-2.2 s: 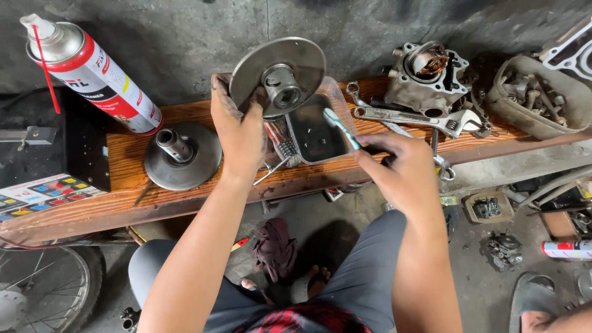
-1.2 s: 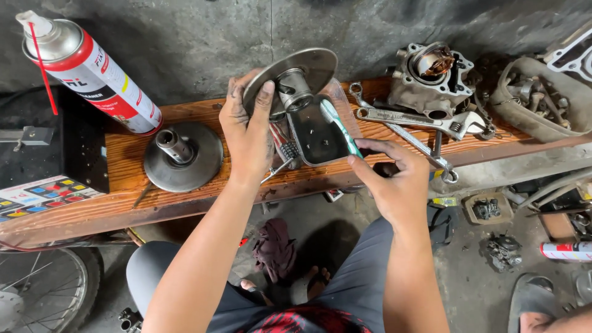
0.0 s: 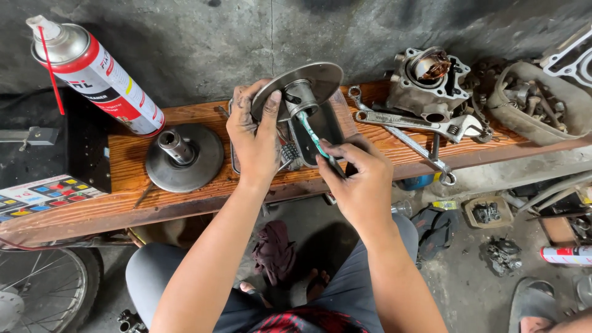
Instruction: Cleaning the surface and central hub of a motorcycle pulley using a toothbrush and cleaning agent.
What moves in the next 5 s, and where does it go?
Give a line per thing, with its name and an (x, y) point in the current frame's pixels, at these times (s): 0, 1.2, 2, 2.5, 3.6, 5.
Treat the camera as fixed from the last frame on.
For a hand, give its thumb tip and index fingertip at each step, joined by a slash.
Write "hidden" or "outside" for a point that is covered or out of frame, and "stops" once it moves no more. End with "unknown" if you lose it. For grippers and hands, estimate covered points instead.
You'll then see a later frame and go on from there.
metal pulley disc with hub: (296, 92) (297, 94) (268, 82) (272, 83) (292, 91) (282, 94)
green and white toothbrush: (317, 144) (323, 136) (319, 123) (328, 131) (323, 146) (347, 137)
left hand: (272, 90)/(273, 78) (276, 93)/(280, 97) (251, 80)/(238, 77) (255, 89)/(240, 90) (269, 100)/(265, 107) (261, 95)/(248, 95)
right hand: (320, 154)/(322, 148) (325, 148)/(327, 138) (321, 132)/(327, 127) (332, 144)/(334, 135) (323, 143)/(322, 136) (350, 147)/(352, 137)

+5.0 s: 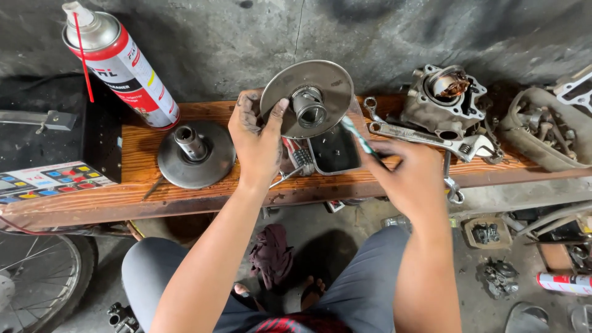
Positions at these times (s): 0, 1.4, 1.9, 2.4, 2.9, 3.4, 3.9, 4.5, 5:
metal pulley disc with hub: (307, 100) (323, 109) (320, 103) (303, 87) (301, 93) (308, 100) (312, 99) (302, 95) (294, 104)
green and white toothbrush: (364, 146) (356, 127) (363, 131) (357, 131) (385, 135) (347, 138) (339, 135) (365, 138) (333, 146)
left hand: (286, 99)/(274, 97) (296, 101)/(295, 88) (292, 97)/(290, 82) (276, 84)/(267, 72) (272, 92)/(264, 88) (290, 107)/(281, 98) (300, 112)/(261, 98) (295, 114)/(271, 91) (279, 102)/(262, 87)
right hand: (367, 156)/(369, 146) (363, 139)/(360, 128) (371, 144)/(366, 134) (365, 144)/(364, 136) (392, 150)/(391, 134) (350, 156)/(353, 140) (341, 153)/(345, 144) (367, 159)/(373, 150) (337, 152)/(336, 146)

